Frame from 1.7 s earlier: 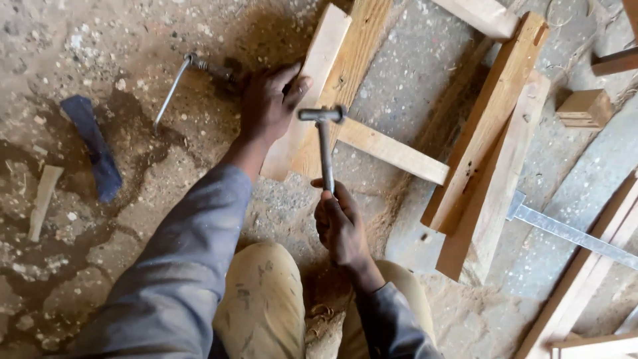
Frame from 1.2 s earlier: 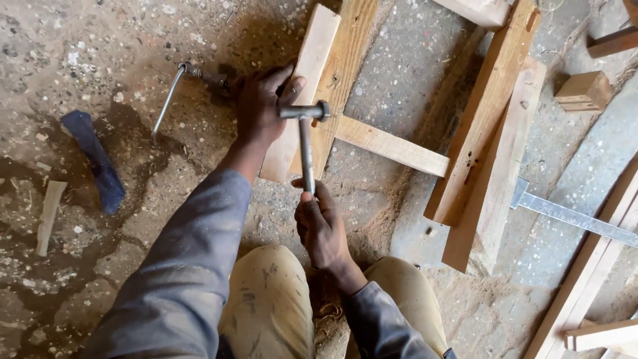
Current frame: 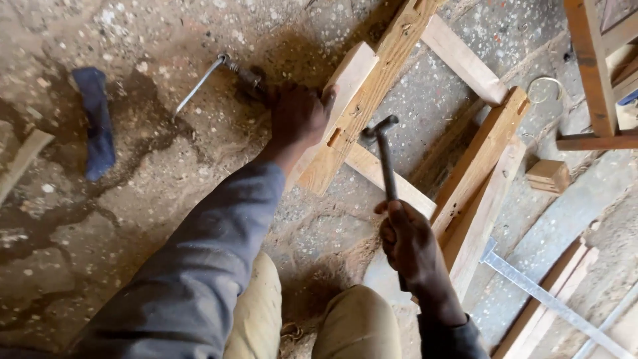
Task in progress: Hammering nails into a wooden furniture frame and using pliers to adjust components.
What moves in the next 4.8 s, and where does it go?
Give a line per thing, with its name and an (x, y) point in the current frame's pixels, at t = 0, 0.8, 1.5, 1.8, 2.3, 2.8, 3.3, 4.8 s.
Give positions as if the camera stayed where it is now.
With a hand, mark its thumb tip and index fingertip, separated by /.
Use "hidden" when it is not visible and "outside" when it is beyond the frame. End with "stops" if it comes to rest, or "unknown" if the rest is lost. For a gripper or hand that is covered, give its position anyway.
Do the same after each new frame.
metal hammer: (386, 162) (393, 162) (445, 167) (466, 178) (473, 212) (476, 211) (462, 229) outside
left hand: (338, 92)/(319, 104) (340, 75)/(314, 99) (342, 77)/(317, 110) (345, 74)/(318, 102) (349, 74)/(322, 105) (349, 74)/(322, 105) (345, 72)/(317, 108) (451, 157)/(455, 164)
right hand: (397, 204)/(378, 209) (392, 203)/(385, 226) (410, 221)/(398, 222) (440, 233)/(414, 235) (437, 244)/(420, 244) (423, 235)/(414, 237) (410, 239)/(403, 237) (425, 151)/(423, 153)

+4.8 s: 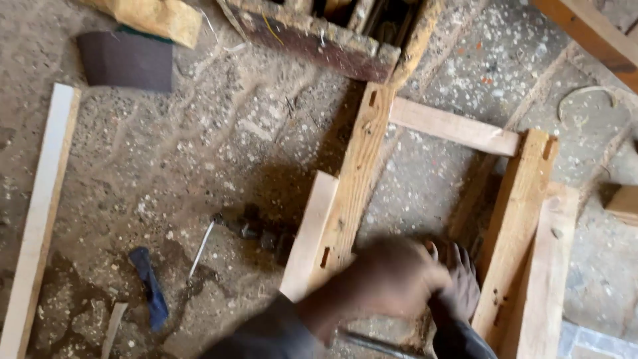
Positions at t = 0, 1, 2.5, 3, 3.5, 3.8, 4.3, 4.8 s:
left hand: (414, 280)/(423, 284) (285, 106)/(279, 110) outside unknown
right hand: (427, 241)/(437, 234) (434, 248)/(432, 245) outside outside outside outside outside unknown

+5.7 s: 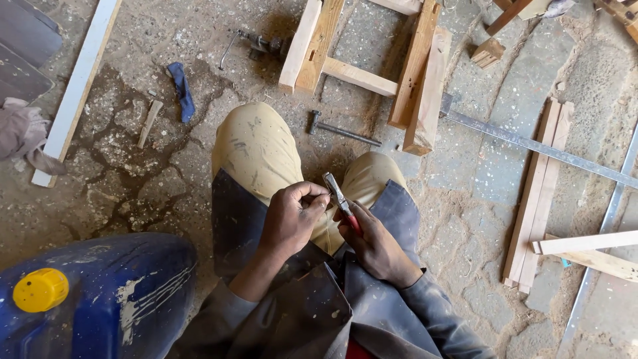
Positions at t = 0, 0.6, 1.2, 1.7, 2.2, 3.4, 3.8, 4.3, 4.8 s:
metal hammer: (341, 132) (341, 132) (341, 132) (341, 132) (341, 132) (341, 132) (346, 145) (362, 126) (367, 116)
red-handled pliers: (343, 203) (344, 207) (352, 216) (357, 223) (376, 230) (436, 194) stops
small nail: (329, 195) (323, 202) (343, 214) (346, 216) (345, 222) (259, 51) (320, 67) hidden hidden
left hand: (323, 198)/(327, 197) (310, 188)/(318, 195) (354, 212)/(347, 216) (350, 220)/(344, 229) (345, 224)/(347, 227) (253, 58)/(259, 48) (328, 66)/(327, 69) (329, 74)/(331, 73) (329, 78)/(332, 72)
right hand: (340, 226)/(335, 218) (343, 227)/(338, 214) (340, 247)/(339, 231) (344, 239)/(353, 241) (361, 243)/(364, 250) (366, 156)/(363, 152) (366, 157)/(364, 146) (377, 151)/(378, 161) (377, 143)/(374, 154)

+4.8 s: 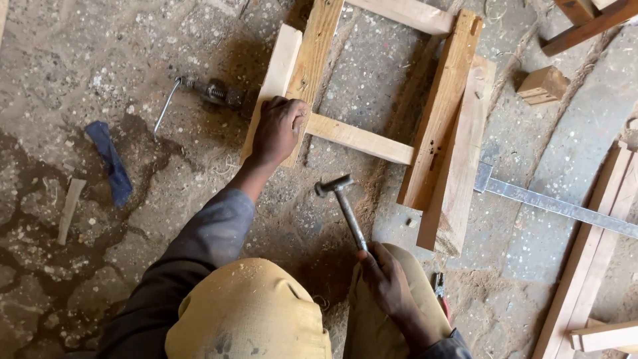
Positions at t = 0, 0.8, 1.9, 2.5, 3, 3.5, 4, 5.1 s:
metal hammer: (349, 214) (326, 142) (335, 142) (308, 140) (339, 124) (375, 159) (352, 168) (304, 223)
left hand: (300, 115)/(303, 109) (298, 123)/(302, 106) (276, 117)/(256, 81) (277, 104)/(258, 102) (273, 101)/(254, 100) (276, 103)/(258, 99) (278, 112)/(265, 104) (270, 97)/(252, 91)
right hand: (362, 253)/(358, 261) (332, 184)/(327, 194) (341, 191)/(336, 206) (313, 176)/(323, 191) (337, 168)/(333, 179) (347, 193)/(340, 206) (338, 202)/(348, 208) (307, 262)/(307, 242)

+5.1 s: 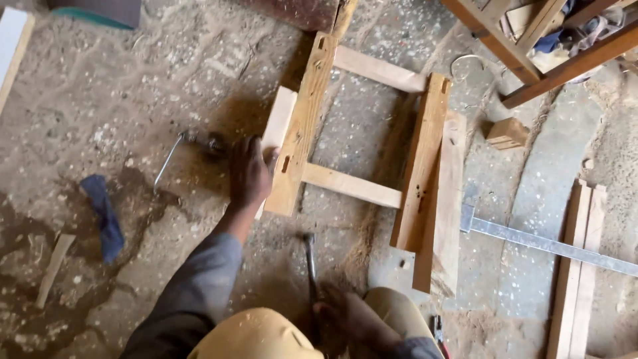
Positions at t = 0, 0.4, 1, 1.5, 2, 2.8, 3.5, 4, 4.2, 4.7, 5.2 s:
metal hammer: (311, 267) (314, 280) stops
bar clamp's metal screw handle: (168, 161) (168, 161) (170, 141) (173, 152) (163, 148) (184, 126) (212, 92) (193, 120) (199, 105) (192, 117) (178, 159)
left hand: (279, 150)/(263, 145) (279, 149)/(263, 140) (174, 138)/(162, 157) (174, 147)/(173, 162) (166, 143)/(165, 161) (210, 119)/(202, 118) (217, 83)/(214, 57) (191, 100)/(179, 81) (205, 114)/(205, 128) (192, 123)/(193, 137) (179, 181)/(168, 172)
right hand: (318, 308)/(315, 286) (430, 197)/(468, 183) (343, 200)/(348, 181) (343, 189)/(342, 184) (347, 185)/(349, 179) (352, 186)/(352, 180) (330, 201)/(331, 159) (329, 200)/(331, 165) (326, 196)/(332, 171) (326, 188)/(337, 173) (326, 195)/(334, 176)

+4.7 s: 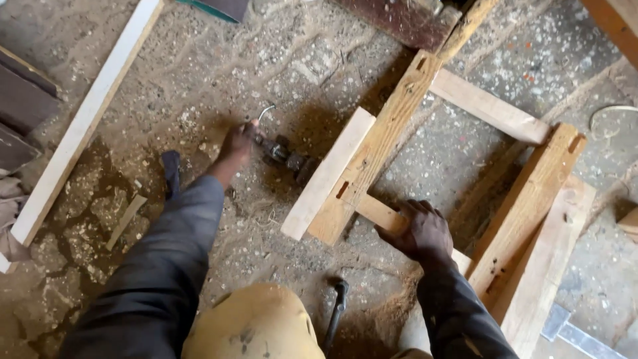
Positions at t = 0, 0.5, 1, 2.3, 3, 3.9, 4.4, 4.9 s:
bar clamp's metal screw handle: (257, 119) (229, 167) (240, 149) (226, 166) (235, 159) (248, 112) (224, 161) (227, 151)
left hand: (258, 122)/(260, 134) (228, 188)/(223, 174) (229, 135)/(238, 151) (220, 189)/(212, 168) (221, 187)/(214, 207) (258, 135)/(216, 99) (220, 179)/(219, 187) (217, 180)/(221, 195)
right hand: (378, 229)/(397, 212) (376, 237)/(393, 214) (381, 238)/(396, 217) (382, 240)/(398, 217) stops

